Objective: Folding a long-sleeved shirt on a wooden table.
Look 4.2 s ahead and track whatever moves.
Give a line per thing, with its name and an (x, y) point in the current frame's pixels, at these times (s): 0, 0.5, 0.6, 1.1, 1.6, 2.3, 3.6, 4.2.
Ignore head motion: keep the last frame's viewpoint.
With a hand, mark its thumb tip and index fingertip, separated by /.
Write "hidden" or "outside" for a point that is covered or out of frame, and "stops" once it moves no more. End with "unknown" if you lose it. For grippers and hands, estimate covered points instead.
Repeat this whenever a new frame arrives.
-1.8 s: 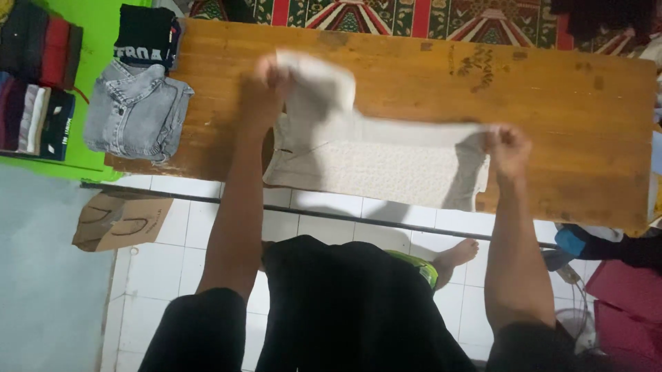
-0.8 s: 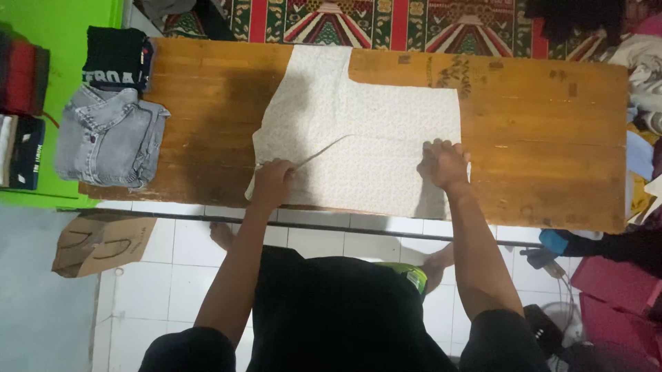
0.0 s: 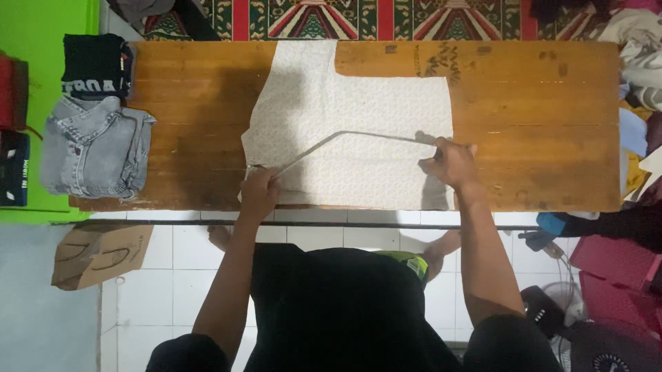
left hand: (276, 183)/(278, 171) (278, 181)/(276, 174) (276, 181)/(276, 172) (274, 175)/(274, 167) (324, 184)/(316, 160) (320, 205)/(312, 181) (295, 194)/(289, 175) (299, 181)/(300, 174)
right hand: (424, 162)/(432, 149) (428, 162)/(436, 145) (429, 156)/(437, 140) (443, 146)/(445, 136) (365, 186)/(369, 161) (375, 190)/(385, 166) (429, 165)/(454, 149) (449, 163)/(457, 161)

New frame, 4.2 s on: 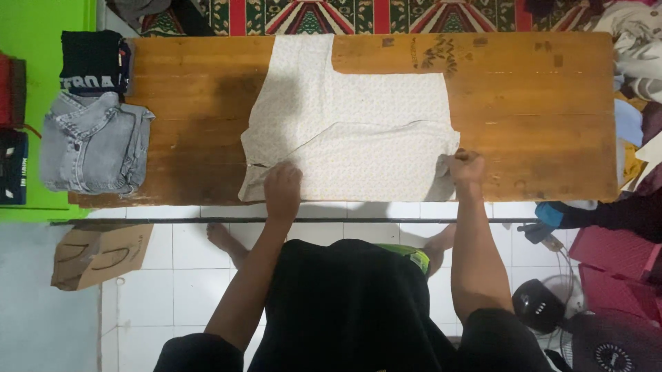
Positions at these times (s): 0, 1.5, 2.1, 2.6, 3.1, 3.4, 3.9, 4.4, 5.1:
cream patterned long-sleeved shirt: (346, 132) (346, 126) (346, 126) (346, 126) (347, 127) (347, 134) (339, 142) (335, 158) (340, 150)
left hand: (297, 178)/(297, 171) (337, 172)/(339, 155) (295, 155)/(282, 138) (283, 78)/(268, 65) (281, 63)/(275, 63) (270, 62)/(270, 62) (263, 113)/(260, 115) (267, 164)/(263, 159) (281, 143)/(271, 130)
right hand: (446, 158)/(454, 156) (366, 168)/(363, 149) (418, 154)/(435, 132) (430, 87)/(433, 62) (429, 73)/(430, 59) (430, 79)/(431, 79) (445, 111)/(442, 110) (445, 160)/(443, 155) (421, 175)/(421, 172)

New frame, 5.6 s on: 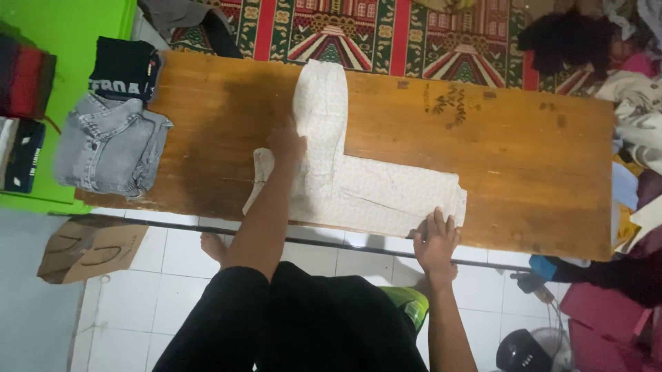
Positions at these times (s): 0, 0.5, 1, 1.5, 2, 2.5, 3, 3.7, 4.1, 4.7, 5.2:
cream patterned long-sleeved shirt: (350, 183) (355, 192) (352, 196) (359, 195) (356, 196) (356, 196) (356, 196) (356, 196) (356, 196) (356, 190) (354, 199)
left hand: (305, 135)/(286, 116) (309, 201)/(312, 179) (286, 197)/(284, 193) (264, 146)/(253, 145) (324, 178)/(321, 157) (339, 191)/(339, 166) (340, 191)/(339, 164) (297, 187)/(289, 160) (296, 189)/(290, 165) (304, 210)/(311, 189) (308, 187)/(306, 190)
right hand: (417, 233)/(429, 215) (394, 221)/(399, 205) (367, 213)/(368, 201) (389, 216)/(404, 195) (354, 189)/(358, 169) (430, 197)/(456, 183) (414, 188)/(434, 170) (403, 196)/(419, 175) (400, 195)/(417, 174) (332, 218)/(331, 201) (426, 223)/(429, 211)

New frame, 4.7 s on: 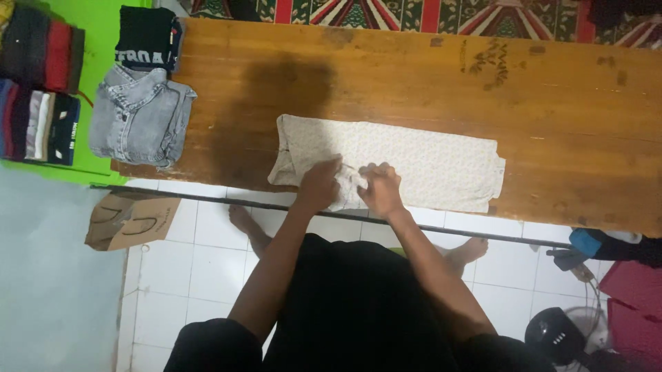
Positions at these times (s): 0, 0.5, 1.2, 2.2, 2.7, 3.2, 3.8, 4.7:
left hand: (332, 181)/(338, 160) (335, 158)/(333, 161) (324, 151)/(318, 140) (385, 181)/(383, 155) (327, 160)/(310, 130) (366, 162)/(356, 134) (326, 146)/(308, 118) (402, 212)/(399, 178)
right hand: (361, 190)/(360, 172) (463, 192)/(466, 179) (500, 187)/(508, 174) (419, 175)/(422, 156) (431, 165)/(459, 146) (391, 161)/(401, 137) (409, 158)/(434, 137) (462, 178)/(477, 176)

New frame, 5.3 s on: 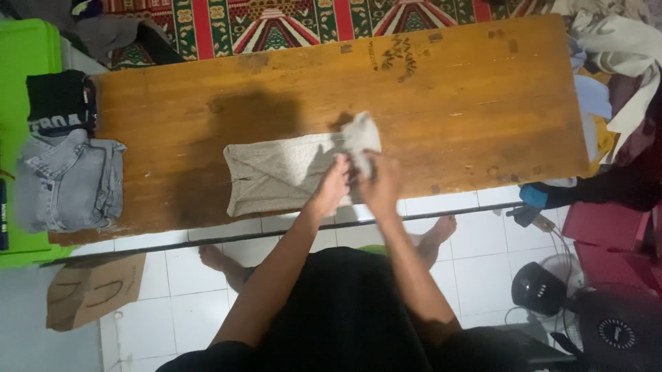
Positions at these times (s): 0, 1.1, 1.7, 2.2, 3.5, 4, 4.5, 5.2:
cream patterned long-sleeved shirt: (310, 170) (301, 172) (301, 176) (302, 177) (302, 177) (313, 178) (292, 176) (283, 180)
left hand: (338, 154)/(359, 157) (325, 180)/(318, 172) (326, 182)/(320, 176) (350, 190)/(338, 159) (355, 199)/(351, 173) (364, 196)/(357, 170) (304, 176)/(314, 172) (248, 186)/(263, 167)
right hand: (365, 174)/(367, 154) (349, 178)/(358, 157) (347, 169)/(361, 142) (346, 168)/(359, 142) (373, 172)/(375, 177) (382, 171)/(383, 177) (303, 187)/(300, 184) (294, 227)/(295, 182)

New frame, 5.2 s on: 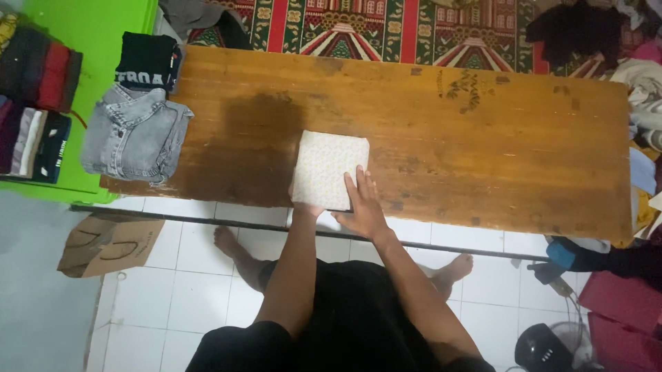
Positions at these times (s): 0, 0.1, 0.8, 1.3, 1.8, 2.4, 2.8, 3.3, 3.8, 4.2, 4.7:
cream patterned long-sleeved shirt: (330, 169) (330, 169) (339, 169) (339, 169) (339, 169) (339, 169) (339, 169) (339, 169) (344, 174) (305, 167) (277, 153)
left hand: (297, 168)/(315, 153) (295, 170)/(317, 157) (299, 160)/(296, 145) (320, 160)/(316, 145) (332, 166)/(322, 141) (332, 171)/(321, 148) (333, 172)/(324, 145) (336, 168)/(326, 143) (335, 191)/(323, 168) (305, 172)/(322, 167) (307, 171)/(281, 139)
right hand: (335, 216)/(346, 173) (344, 213)/(341, 177) (349, 210)/(339, 184) (349, 168)/(359, 144) (341, 169)/(357, 144) (345, 172)/(361, 146) (348, 172)/(361, 144) (351, 174)/(366, 142) (351, 173)/(377, 163) (306, 189)/(312, 164) (251, 198)/(236, 155)

